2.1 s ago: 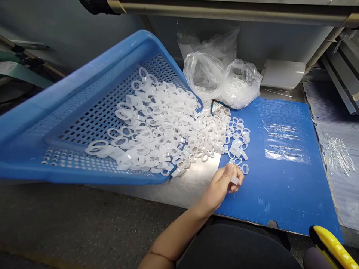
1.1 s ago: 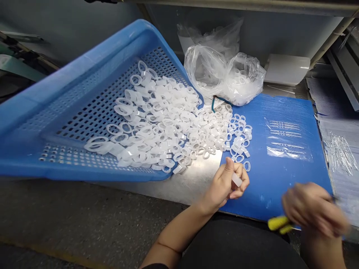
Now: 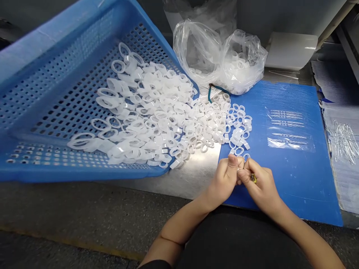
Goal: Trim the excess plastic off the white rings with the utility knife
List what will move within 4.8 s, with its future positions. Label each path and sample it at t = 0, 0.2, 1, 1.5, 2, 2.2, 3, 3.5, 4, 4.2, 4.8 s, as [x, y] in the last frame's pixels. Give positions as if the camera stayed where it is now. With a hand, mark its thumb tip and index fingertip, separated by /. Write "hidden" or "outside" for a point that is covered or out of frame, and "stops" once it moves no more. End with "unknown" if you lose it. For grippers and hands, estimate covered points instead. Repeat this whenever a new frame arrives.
yellow utility knife: [254, 178] [256, 179] [256, 181] [273, 178] [284, 176] [279, 173] [266, 177] [272, 181] [264, 180] [264, 180] [263, 174]
white plastic ring: [239, 173] [238, 174] [237, 175] hidden hidden hidden [222, 170] [221, 171] [223, 172] [224, 172] [226, 174]
white plastic ring: [247, 157] [247, 157] [247, 157] [247, 157] [246, 156] [246, 158] [245, 166] [249, 162] [247, 162] [247, 161] [246, 166]
left hand: [233, 151]/[237, 178] [232, 148]/[237, 176] [235, 152]/[236, 182] [235, 152]/[228, 160] [237, 155]/[237, 165] [234, 155]/[236, 164] [246, 170]/[245, 168] [246, 165]/[241, 162] [242, 160]/[240, 160] [243, 160]/[241, 160] [250, 167]/[248, 168]
right hand: [239, 167]/[245, 182] [241, 167]/[247, 184] [238, 171]/[242, 189] [248, 163]/[250, 165] [247, 164]/[248, 161] [248, 163]/[245, 161] [250, 166]/[245, 174] [248, 170]/[250, 168] [253, 161]/[246, 165] [252, 161]/[249, 169] [244, 169]/[243, 170]

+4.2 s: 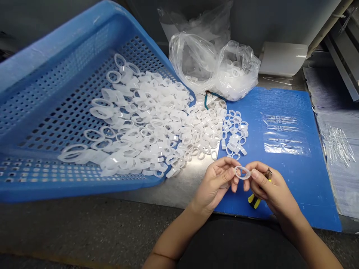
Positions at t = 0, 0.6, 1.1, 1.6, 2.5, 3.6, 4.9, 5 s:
yellow utility knife: [261, 188] [260, 182] [257, 187] [257, 187] hidden [264, 183] [266, 188] [268, 194]
white plastic ring: [221, 182] [223, 183] [225, 186] [222, 182] [218, 181] [222, 174] [222, 186] [222, 186]
white plastic ring: [242, 173] [241, 177] [242, 180] [241, 179] [224, 165] hidden [227, 181] [227, 182]
left hand: [239, 169]/[238, 168] [246, 175]/[245, 176] [247, 180]/[249, 181] [242, 176]/[244, 177] [228, 163]/[237, 156] [233, 175]/[231, 180] [244, 181]/[248, 177] [242, 181]/[251, 175]
right hand: [249, 170]/[246, 177] [241, 178]/[240, 179] [243, 181]/[243, 181] [242, 181]/[242, 180] [247, 163]/[247, 161] [245, 174]/[246, 182] [246, 186]/[243, 187] [247, 183]/[248, 182]

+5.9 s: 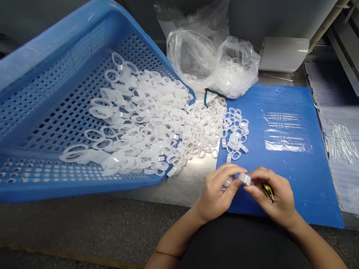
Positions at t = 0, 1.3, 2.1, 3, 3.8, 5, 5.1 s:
yellow utility knife: [269, 192] hidden [282, 159] [266, 190] [273, 192] [270, 195] [271, 196]
white plastic ring: [225, 184] [206, 171] [215, 173] [222, 191] stops
white plastic ring: [229, 180] hidden hidden [225, 185] stops
white plastic ring: [245, 179] [197, 74] hidden hidden hidden hidden hidden
white plastic ring: hidden hidden [243, 146] [244, 178] [247, 177] [243, 180] [243, 178]
left hand: [243, 180]/[248, 174] [214, 163]/[218, 168] [226, 166]/[229, 167] [250, 189]/[247, 174] [250, 196]/[247, 165] [240, 184]/[246, 171] [245, 189]/[246, 169]
right hand: [246, 184]/[245, 184] [202, 81]/[206, 78] [248, 149]/[246, 147] [243, 186]/[244, 191] [247, 186]/[245, 190] [245, 185]/[241, 190] [248, 184]/[240, 189]

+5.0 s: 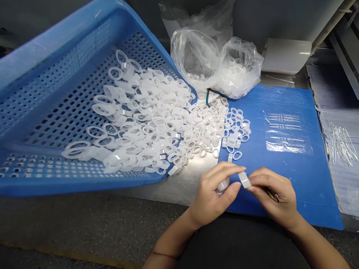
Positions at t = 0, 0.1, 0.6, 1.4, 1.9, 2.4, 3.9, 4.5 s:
yellow utility knife: [271, 194] [273, 196] [281, 193] [270, 185] [268, 174] [294, 190] [259, 193] [259, 191]
white plastic ring: [220, 188] [222, 188] hidden hidden hidden [216, 174] [218, 189] [217, 186]
white plastic ring: [223, 184] [225, 184] [224, 178] [223, 180] [222, 174] hidden hidden hidden
white plastic ring: [245, 179] [245, 177] [242, 175] [242, 175] [243, 176] [228, 170] [225, 182] [224, 179]
white plastic ring: hidden hidden hidden hidden hidden [247, 172] [241, 178] [242, 178]
left hand: [242, 184]/[248, 171] [247, 188]/[248, 169] [244, 185]/[244, 168] [247, 186]/[242, 168] [240, 173]/[240, 165] [220, 153]/[223, 155] [244, 186]/[247, 172] [241, 183]/[243, 168]
right hand: [247, 185]/[243, 189] [250, 183]/[242, 188] [258, 182]/[254, 183] [248, 175]/[241, 186] [248, 167]/[250, 177] [247, 178]/[252, 173] [238, 186]/[235, 188] [242, 188]/[241, 188]

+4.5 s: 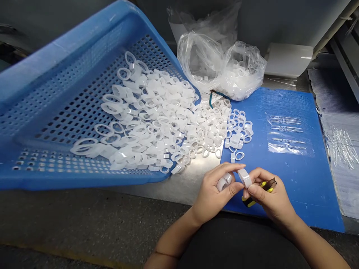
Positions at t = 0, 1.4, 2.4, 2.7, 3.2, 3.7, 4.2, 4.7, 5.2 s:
yellow utility knife: [263, 190] [258, 185] [268, 191] [264, 185] [269, 179] [264, 180] [266, 192] [261, 193] [262, 194]
white plastic ring: [221, 185] [223, 187] [220, 177] [220, 174] [223, 177] [223, 182] [221, 177] [223, 182] [225, 183]
white plastic ring: [227, 178] [228, 182] [226, 172] [227, 170] [230, 173] [228, 177] [226, 170] [227, 176] [230, 176]
white plastic ring: [245, 177] [246, 181] [239, 173] [240, 174] [247, 174] [248, 172] [242, 165] stops
left hand: [244, 182]/[246, 168] [244, 182]/[244, 180] [241, 173]/[240, 169] [240, 170]/[238, 168] [244, 175]/[242, 172] [242, 176]/[245, 173] [239, 169]/[237, 164] [239, 173]/[241, 167] [238, 173]/[243, 166]
right hand: [245, 186]/[244, 187] [248, 168]/[249, 189] [251, 178]/[245, 172] [244, 178]/[241, 181] [249, 172]/[251, 179] [244, 173]/[248, 177] [249, 179]/[242, 177] [245, 178]/[238, 177] [243, 178]/[242, 185]

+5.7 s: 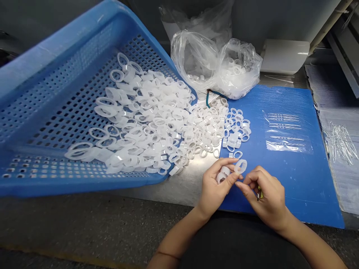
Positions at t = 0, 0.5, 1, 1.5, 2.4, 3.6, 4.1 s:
yellow utility knife: [260, 194] [272, 179] [259, 183] [258, 184] [267, 180] [271, 179] [270, 179]
white plastic ring: [220, 177] [219, 176] [220, 175] [218, 174] [224, 176] [225, 184] [227, 186]
left hand: [239, 171]/[239, 162] [239, 171]/[241, 163] [239, 169]/[240, 164] [234, 167]/[239, 163] [240, 174]/[244, 161] [237, 171]/[246, 162] [241, 179]/[250, 171]
right hand: [242, 177]/[246, 188] [255, 167]/[249, 169] [246, 165]/[242, 175] [246, 166]/[242, 173] [253, 169]/[252, 178] [255, 173]/[255, 180] [250, 174]/[246, 176]

